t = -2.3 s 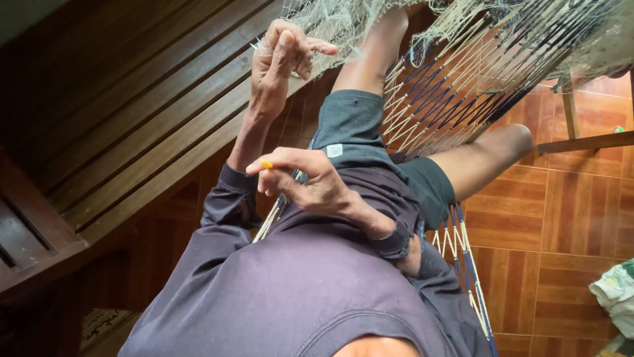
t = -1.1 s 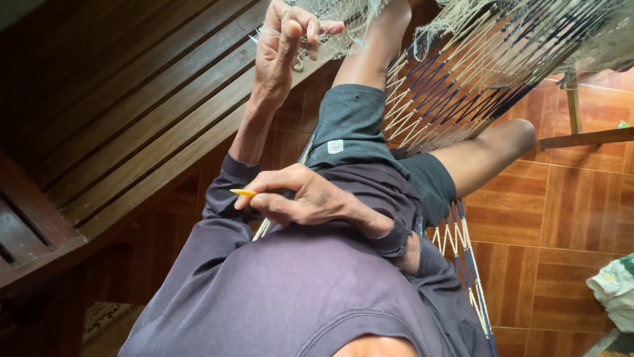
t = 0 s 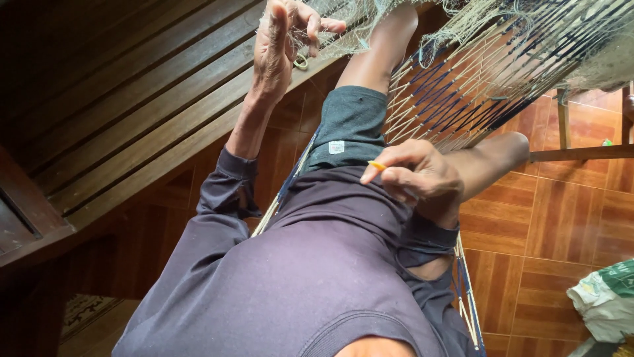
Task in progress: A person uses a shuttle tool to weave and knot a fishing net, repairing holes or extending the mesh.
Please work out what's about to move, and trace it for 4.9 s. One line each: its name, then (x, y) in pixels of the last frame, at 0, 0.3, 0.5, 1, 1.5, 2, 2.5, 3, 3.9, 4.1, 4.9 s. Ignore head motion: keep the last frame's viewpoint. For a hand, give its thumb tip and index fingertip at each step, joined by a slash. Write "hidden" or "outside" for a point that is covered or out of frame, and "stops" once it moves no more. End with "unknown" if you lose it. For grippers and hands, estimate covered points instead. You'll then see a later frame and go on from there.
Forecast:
yellow netting shuttle: (378, 166) (416, 159) (419, 147) (400, 72) (351, 43) (338, 29) (336, 35) (335, 40) (340, 32) (338, 35) (338, 42)
left hand: (277, 12)/(311, 34) (280, 11)/(310, 34) (280, 12)/(311, 35) (285, 12)/(309, 24) (289, 18)/(312, 35) (289, 18)/(314, 36) (294, 21)/(315, 34) stops
right hand: (387, 174)/(374, 164) (417, 167)/(400, 168) (420, 157)/(401, 155) (403, 88)/(398, 83) (372, 61)/(363, 49) (367, 46)/(353, 37) (355, 52)/(346, 43) (354, 56)/(346, 51) (366, 50)/(355, 40) (360, 53)/(350, 43) (353, 55)/(347, 51)

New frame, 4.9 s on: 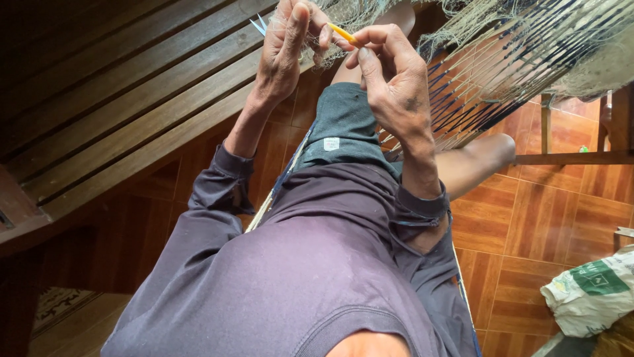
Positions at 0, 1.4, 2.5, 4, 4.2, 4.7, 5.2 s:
yellow netting shuttle: (343, 34) (520, 108) (365, 199) (349, 45) (343, 30) (337, 42) (334, 49)
pale green fishing net: (355, 12) (349, 18) (351, 26) (338, 32) (328, 40) (325, 49) (334, 35)
left hand: (301, 11)/(320, 31) (293, 12)/(314, 32) (298, 12)/(322, 32) (294, 22)/(325, 37) (295, 21)/(325, 41) (299, 23)/(334, 41) (304, 23)/(339, 52)
right hand: (358, 48)/(352, 43) (543, 111)/(524, 89) (346, 185)/(328, 180) (385, 63)/(364, 41) (377, 46)/(362, 29) (366, 44)/(352, 42) (354, 56)/(355, 40)

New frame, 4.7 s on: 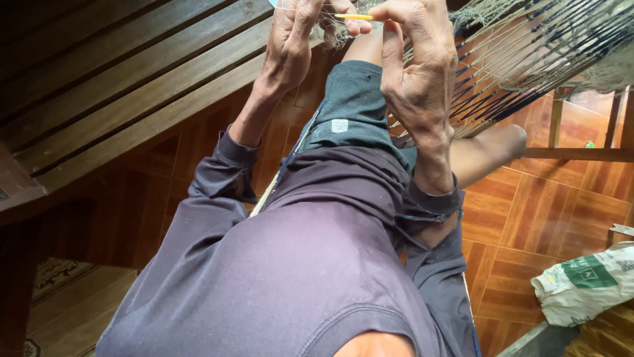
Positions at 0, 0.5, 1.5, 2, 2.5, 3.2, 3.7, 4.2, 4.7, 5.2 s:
yellow netting shuttle: (357, 17) (354, 24) (323, 51) (318, 148) (380, 102) (104, 325) (163, 155) (330, 58) (387, 25) (381, 3)
pale green fishing net: (342, 24) (354, 8) outside (374, 0) outside (364, 4) (370, 10) (352, 15) (355, 19) (359, 15)
light blue mesh gauge tool: (273, 3) (270, 1) outside outside hidden hidden hidden hidden hidden hidden
left hand: outside/(352, 16) outside/(357, 28) outside outside/(353, 18) outside/(342, 11) outside/(326, 19) outside/(338, 8) outside/(314, 26) outside/(322, 22) outside/(340, 24)
right hand: (389, 21)/(374, 17) (374, 34)/(378, 15) (323, 35)/(315, 35) (310, 162)/(298, 154) (390, 115)/(379, 114) (152, 319)/(165, 334) (215, 172)/(199, 222) (524, 97)/(492, 85) (405, 41)/(399, 32) (376, 9)/(377, 3)

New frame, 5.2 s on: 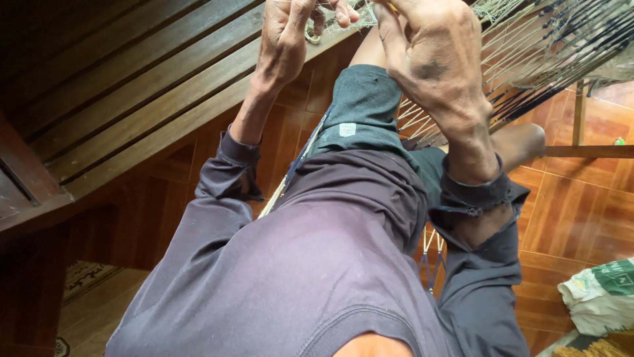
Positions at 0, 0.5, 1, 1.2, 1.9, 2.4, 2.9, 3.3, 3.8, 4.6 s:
yellow netting shuttle: (382, 2) (397, 13) (386, 15) (381, 10) (428, 93) (521, 94) (402, 133) (366, 171) (341, 190) (308, 192)
pale green fishing net: (361, 15) (360, 20) (339, 28) (339, 28) (361, 22) (367, 19) (362, 21) (362, 18) (370, 19) (369, 15)
left hand: outside/(343, 24) outside/(345, 27) outside/(350, 29) outside/(352, 31) (317, 5)/(345, 33) outside/(345, 26) outside/(334, 28) outside/(340, 25) outside/(341, 19) outside/(328, 18)
right hand: (377, 8)/(378, 2) (391, 17)/(387, 20) (378, 19)/(369, 19) (376, 15)/outside (443, 100)/(428, 61) (522, 75)/(511, 53) (359, 117)/(346, 110) (326, 139)/(315, 120) (309, 155)/(293, 138) (294, 164)/(269, 158)

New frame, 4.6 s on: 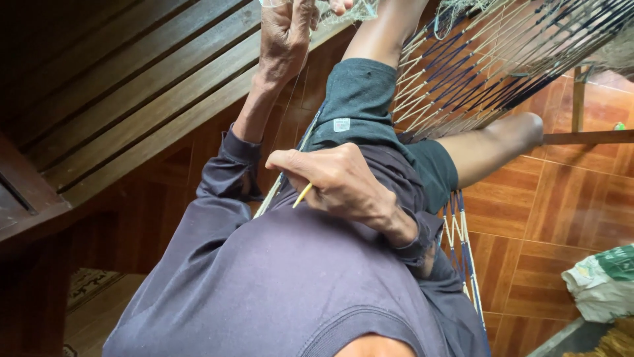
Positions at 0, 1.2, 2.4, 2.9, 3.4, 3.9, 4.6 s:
yellow netting shuttle: (303, 193) (282, 178) (290, 172) (306, 164) (354, 116) hidden hidden
pale green fishing net: (359, 11) (353, 4) (352, 4) (346, 7) (346, 8) (346, 9) (331, 21)
left hand: outside/(317, 15) outside/(332, 1) (315, 14)/outside outside/(310, 14) unknown
right hand: (288, 166)/(262, 161) (296, 167)/(269, 157) (279, 150)/(269, 143) (297, 129)/(289, 110) (345, 124)/(363, 109) (371, 2)/(385, 5) (367, 1)/(370, 2)

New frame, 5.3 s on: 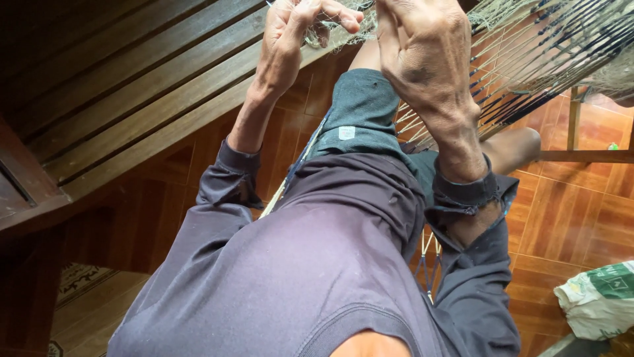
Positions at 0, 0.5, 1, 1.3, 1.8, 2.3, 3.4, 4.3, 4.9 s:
yellow netting shuttle: hidden (358, 7) (340, 30) (420, 38) (492, 19) (400, 101) (360, 208) (296, 170) (292, 168)
pale green fishing net: (347, 32) (342, 36) (334, 47) (363, 18) (368, 17) (366, 17) (368, 8) (371, 17) (369, 19)
left hand: outside/(350, 30) (326, 6)/(350, 27) (329, 12)/(336, 25) (330, 11)/(355, 33) (307, 3)/(348, 30) (306, 4)/(340, 32) (337, 4)/(314, 15) outside/(330, 32) outside/(336, 21)
right hand: (382, 3)/(382, 15) (369, 18)/outside (349, 17)/(342, 6) (426, 43)/(426, 28) (466, 21)/(467, 14) (378, 94)/(367, 94) (318, 171)/(311, 155) (299, 153)/(294, 153) (297, 153)/(296, 153)

